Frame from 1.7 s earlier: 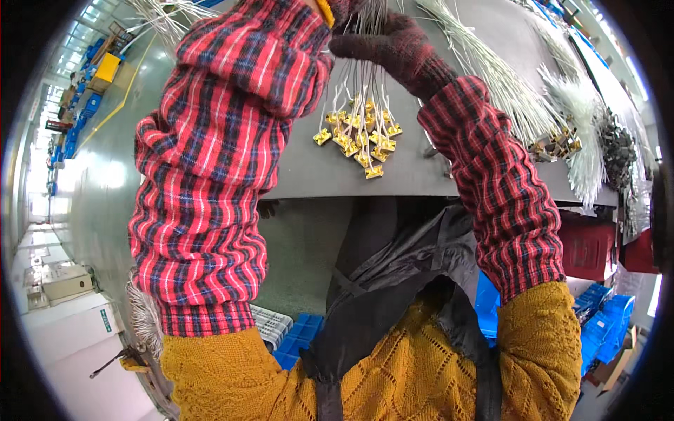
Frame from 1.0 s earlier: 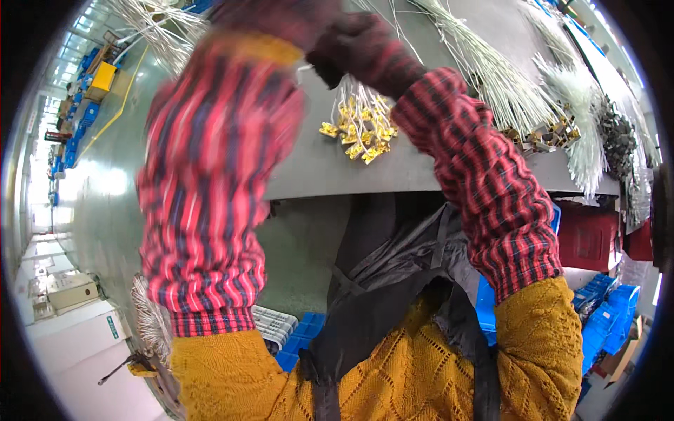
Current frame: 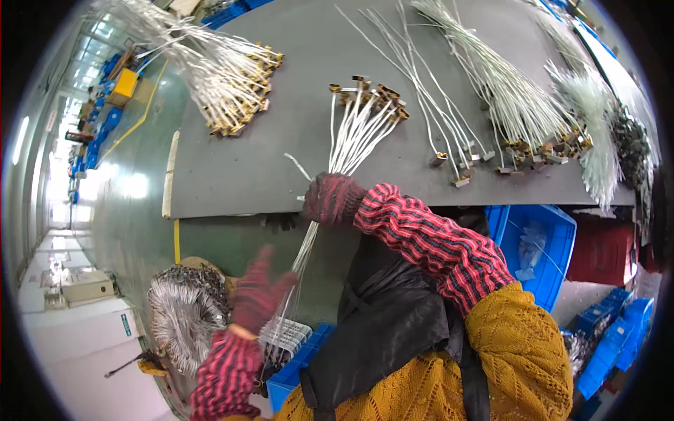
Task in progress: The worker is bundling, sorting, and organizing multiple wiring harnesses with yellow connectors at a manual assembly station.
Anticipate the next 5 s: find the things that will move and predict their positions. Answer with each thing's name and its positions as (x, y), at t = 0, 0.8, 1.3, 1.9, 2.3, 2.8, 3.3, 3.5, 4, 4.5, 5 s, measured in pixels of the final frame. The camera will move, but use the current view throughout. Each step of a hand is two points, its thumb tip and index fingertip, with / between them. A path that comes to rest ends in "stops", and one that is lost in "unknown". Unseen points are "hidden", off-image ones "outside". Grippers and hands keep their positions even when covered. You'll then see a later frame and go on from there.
white wire harness bundle with yellow connectors: (341, 168) (336, 195) (341, 206) (339, 208) (345, 203) (340, 208) (336, 209) (339, 207) (345, 205) (345, 201) (346, 212)
white tying strip: (306, 175) (332, 193) (352, 221) (344, 235) (354, 226) (342, 239) (330, 243) (338, 236) (341, 245) (328, 250) (324, 242)
left hand: (290, 277)/(272, 257) (337, 250)/(344, 260) (326, 240)/(347, 250) (317, 242)/(340, 239) (324, 244)/(344, 239) (320, 245)/(339, 238) (335, 253)/(342, 249) (328, 241)/(340, 245) (323, 237)/(338, 232) (298, 252)/(298, 234) (327, 249)/(315, 232)
right hand: (317, 210)/(318, 206) (386, 217)/(382, 210) (359, 231)/(347, 218) (396, 226)/(384, 202) (372, 230)/(373, 225) (370, 225)/(365, 221) (335, 200)/(335, 198) (354, 247)/(353, 248) (355, 239)/(345, 242) (340, 229)/(336, 214) (334, 248)/(329, 237)

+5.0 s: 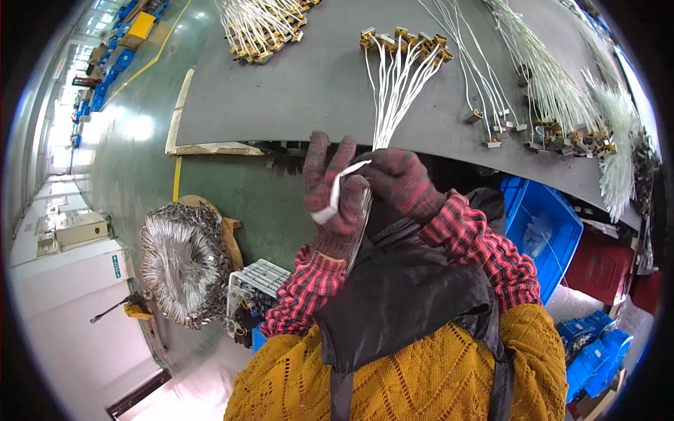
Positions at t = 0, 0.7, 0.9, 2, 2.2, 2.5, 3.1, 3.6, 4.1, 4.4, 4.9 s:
white wire harness bundle with yellow connectors: (381, 142) (390, 128) (390, 130) (386, 140) (390, 139) (398, 136) (405, 138) (400, 144) (308, 119) (202, 62) (162, 85)
white tying strip: (353, 168) (381, 183) (371, 159) (375, 168) (363, 179) (386, 164) (382, 175) (368, 179) (279, 137) (159, 54) (135, 63)
left hand: (357, 174)/(347, 154) (374, 175)/(369, 159) (346, 170)/(340, 151) (356, 171)/(351, 151) (340, 164)/(341, 153) (371, 182)/(371, 172) (367, 175)/(372, 172) (344, 174)/(340, 172) (271, 152)/(266, 151) (133, 72)/(133, 63) (111, 62)/(114, 65)
right hand: (362, 177)/(357, 166) (377, 166)/(363, 145) (382, 158)/(373, 142) (371, 187)/(370, 178) (374, 178)/(369, 177) (382, 182)/(372, 169) (388, 181)/(377, 167) (394, 171)/(391, 180) (439, 186)/(427, 181) (423, 203)/(417, 202) (421, 196)/(417, 195)

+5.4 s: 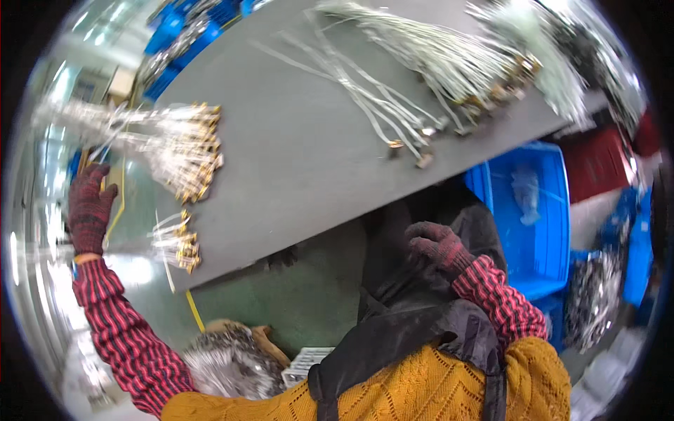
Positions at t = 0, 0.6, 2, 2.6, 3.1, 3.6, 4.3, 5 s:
bunch of short white sleeves: hidden (510, 273) (485, 271) (509, 246) (553, 225) (532, 241) (463, 269) (454, 265)
left hand: (110, 190)/(107, 165) (485, 221)/(494, 214) (497, 237)/(503, 232) (523, 235)/(518, 218) (549, 234)/(546, 234) (532, 228)/(531, 227) (467, 256)/(469, 254) (456, 244)/(461, 244)
right hand: (417, 240)/(412, 236) (540, 278)/(537, 276) (474, 267)/(471, 273) (503, 248)/(500, 255) (554, 250)/(549, 240) (528, 256)/(536, 246) (483, 277)/(482, 264) (464, 282)/(470, 266)

